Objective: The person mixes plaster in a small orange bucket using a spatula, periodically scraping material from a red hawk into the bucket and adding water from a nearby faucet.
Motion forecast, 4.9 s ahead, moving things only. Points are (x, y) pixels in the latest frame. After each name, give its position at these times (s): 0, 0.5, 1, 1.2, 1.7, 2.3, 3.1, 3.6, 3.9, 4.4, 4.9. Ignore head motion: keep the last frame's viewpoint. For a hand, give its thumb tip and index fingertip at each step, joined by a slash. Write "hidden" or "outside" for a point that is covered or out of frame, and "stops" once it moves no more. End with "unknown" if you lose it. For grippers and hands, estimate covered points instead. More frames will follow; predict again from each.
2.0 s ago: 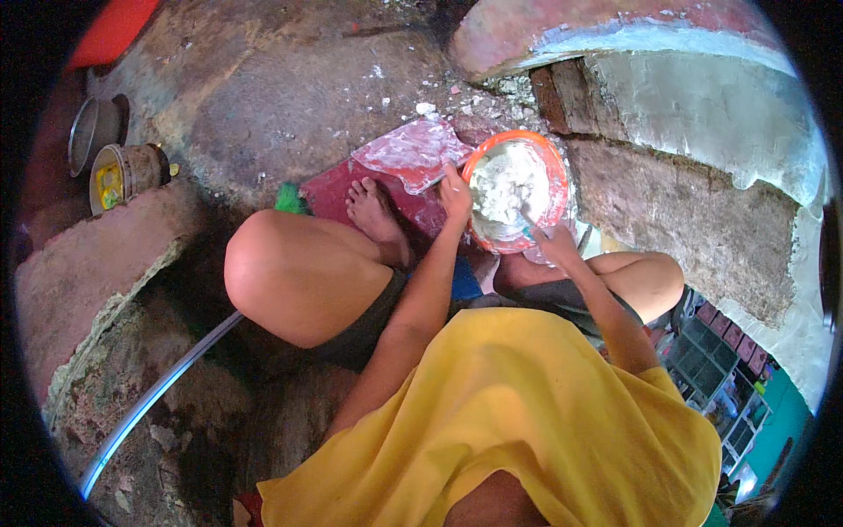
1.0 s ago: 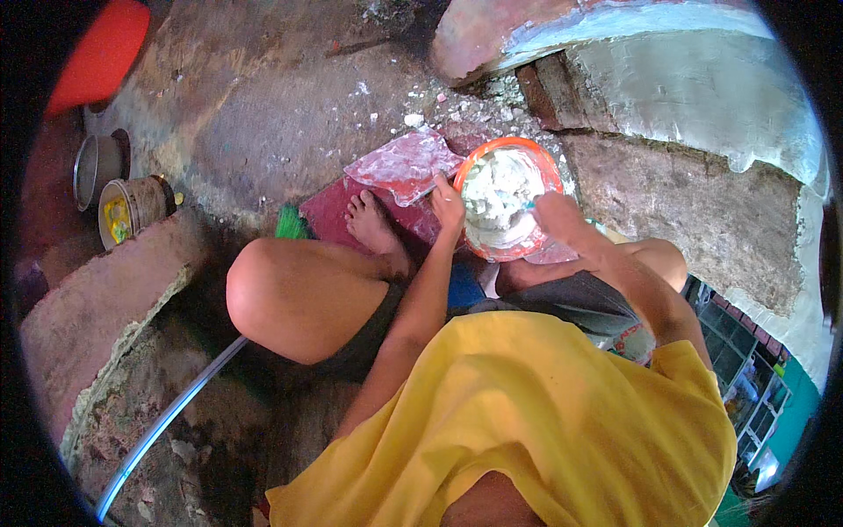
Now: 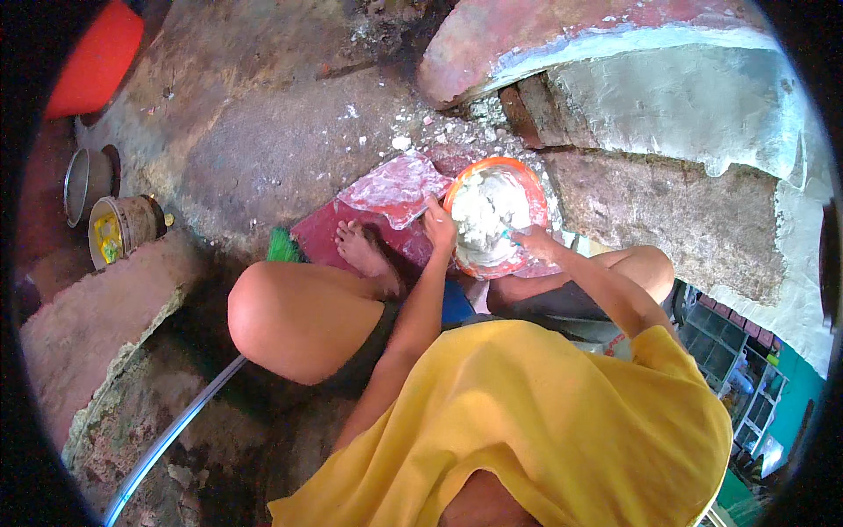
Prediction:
spatula with teal handle: (508, 233) (508, 236) (487, 217) (500, 224) (502, 178) (513, 215) (517, 221) (528, 184) (526, 240) (493, 245) (495, 247)
right hand: (512, 236)/(515, 238) (513, 244)/(516, 248) (492, 220)/(504, 222) (503, 233)/(512, 230) (513, 187)/(513, 186) (516, 223)/(522, 218) (525, 233)/(529, 233) (546, 199)/(548, 198) (527, 249)/(536, 251) (496, 240)/(490, 247) (500, 245)/(492, 245)

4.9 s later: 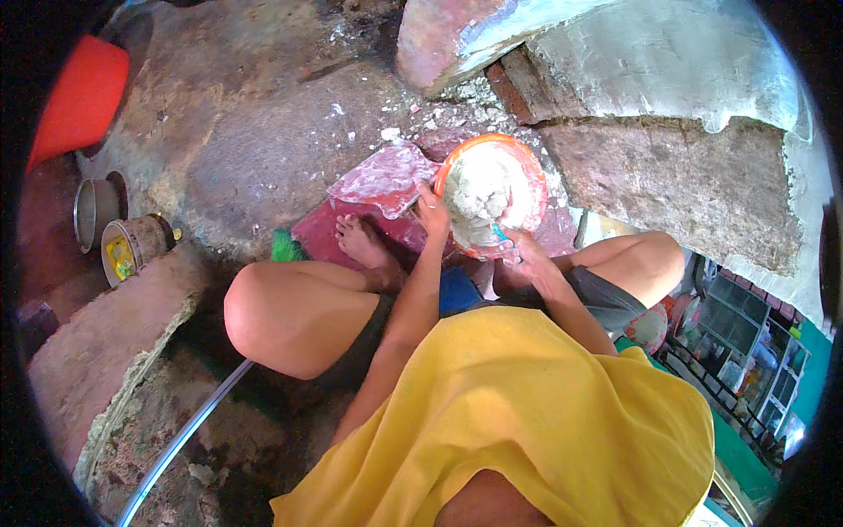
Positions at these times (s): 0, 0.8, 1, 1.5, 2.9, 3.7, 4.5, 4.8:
spatula with teal handle: (497, 229) (504, 200) (513, 212) (487, 229) (477, 195) (473, 188) (472, 160) (482, 198)
right hand: (502, 226)/(494, 227) (507, 206)/(516, 204) (505, 219)/(515, 223) (493, 225)/(487, 228) (491, 208)/(483, 196) (494, 204)/(481, 194) (490, 180)/(483, 171) (502, 216)/(487, 204)

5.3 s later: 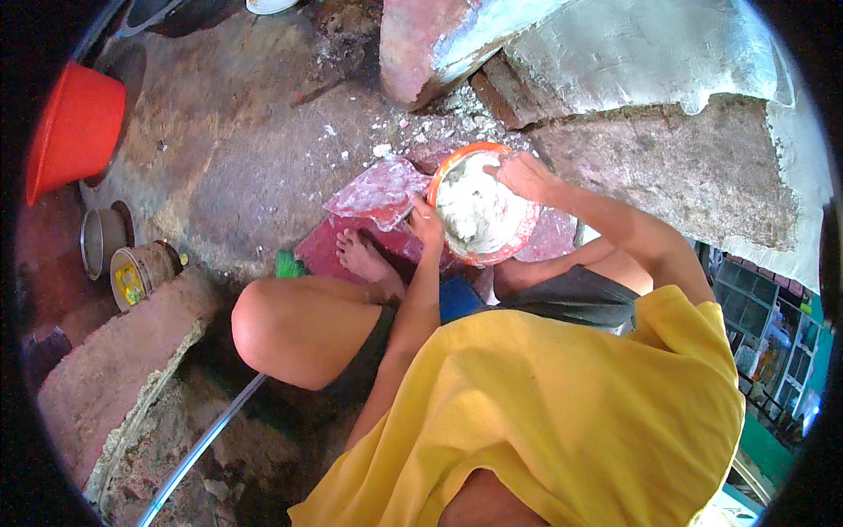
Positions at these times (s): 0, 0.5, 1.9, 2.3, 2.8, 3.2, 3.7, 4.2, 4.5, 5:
spatula with teal handle: (490, 171) (517, 201) (488, 229) (492, 219) (493, 196) (498, 228) (506, 229) (456, 180) (453, 192) (487, 183)
right hand: (509, 175)/(492, 166) (518, 203)/(514, 190) (500, 234)/(493, 233) (498, 222)/(501, 217) (509, 208)/(494, 191) (506, 233)/(506, 228) (514, 233)/(511, 232) (471, 191)/(470, 187) (468, 202)/(463, 197) (499, 188)/(492, 181)

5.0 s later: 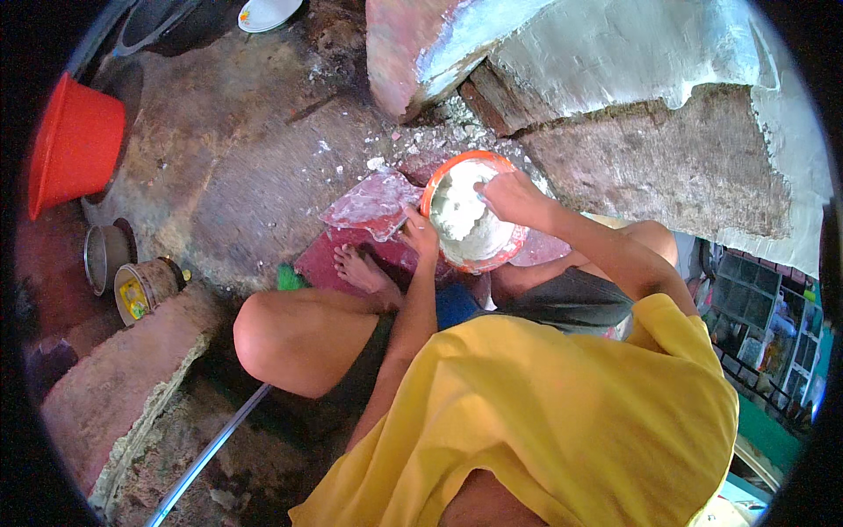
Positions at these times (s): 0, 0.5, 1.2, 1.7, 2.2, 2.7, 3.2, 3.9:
spatula with teal handle: (479, 194) (465, 203) (468, 179) (495, 198) (462, 187) (515, 214) (499, 207) (516, 208)
right hand: (492, 198)/(485, 191) (481, 218)/(472, 206) (484, 190)/(477, 182) (499, 205)/(498, 190) (475, 199)/(465, 187) (521, 217)/(513, 205) (508, 219)/(510, 216) (522, 220)/(525, 221)

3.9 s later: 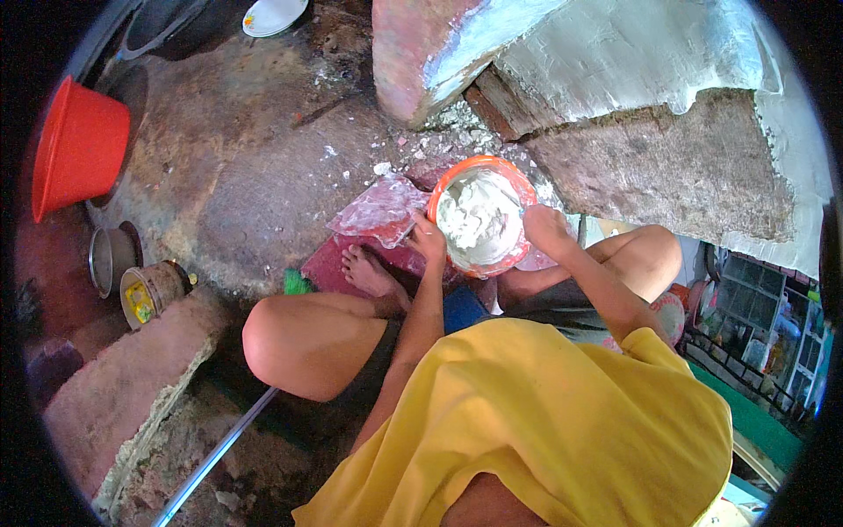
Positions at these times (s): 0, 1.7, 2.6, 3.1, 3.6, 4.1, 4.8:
spatula with teal handle: (522, 211) (493, 190) (510, 202) (518, 209) (486, 222) (483, 207) (485, 208)
right hand: (527, 223)/(530, 223) (505, 201)/(508, 199) (483, 225)/(484, 225) (520, 211)/(530, 207) (489, 226)/(503, 222) (492, 217)/(496, 216) (499, 221)/(501, 221)

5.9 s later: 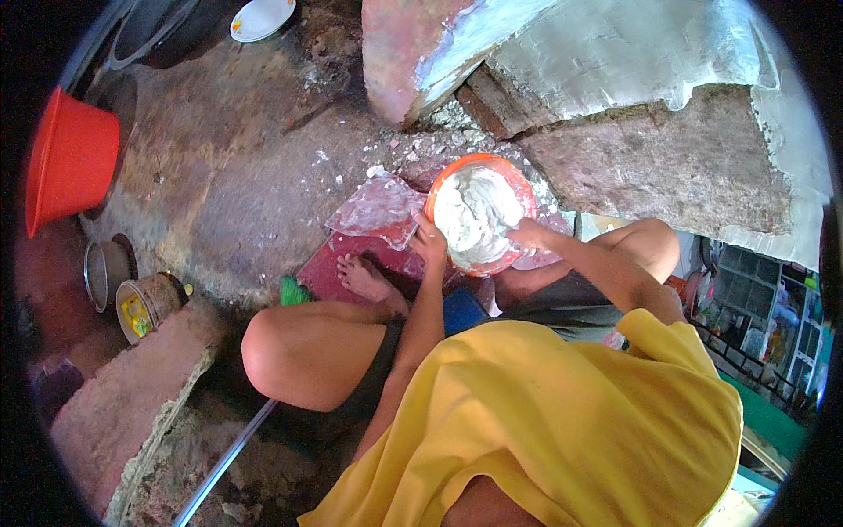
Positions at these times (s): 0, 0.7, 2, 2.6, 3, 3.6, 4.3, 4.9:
spatula with teal handle: (507, 229) (483, 233) (501, 214) (498, 230) (502, 216) (504, 202) (481, 240) (506, 224)
right hand: (505, 234)/(515, 236) (493, 238)/(488, 234) (505, 223)/(510, 219) (499, 238)/(509, 241) (510, 227)/(517, 220) (518, 217)/(518, 214) (481, 241)/(478, 244) (515, 224)/(511, 227)

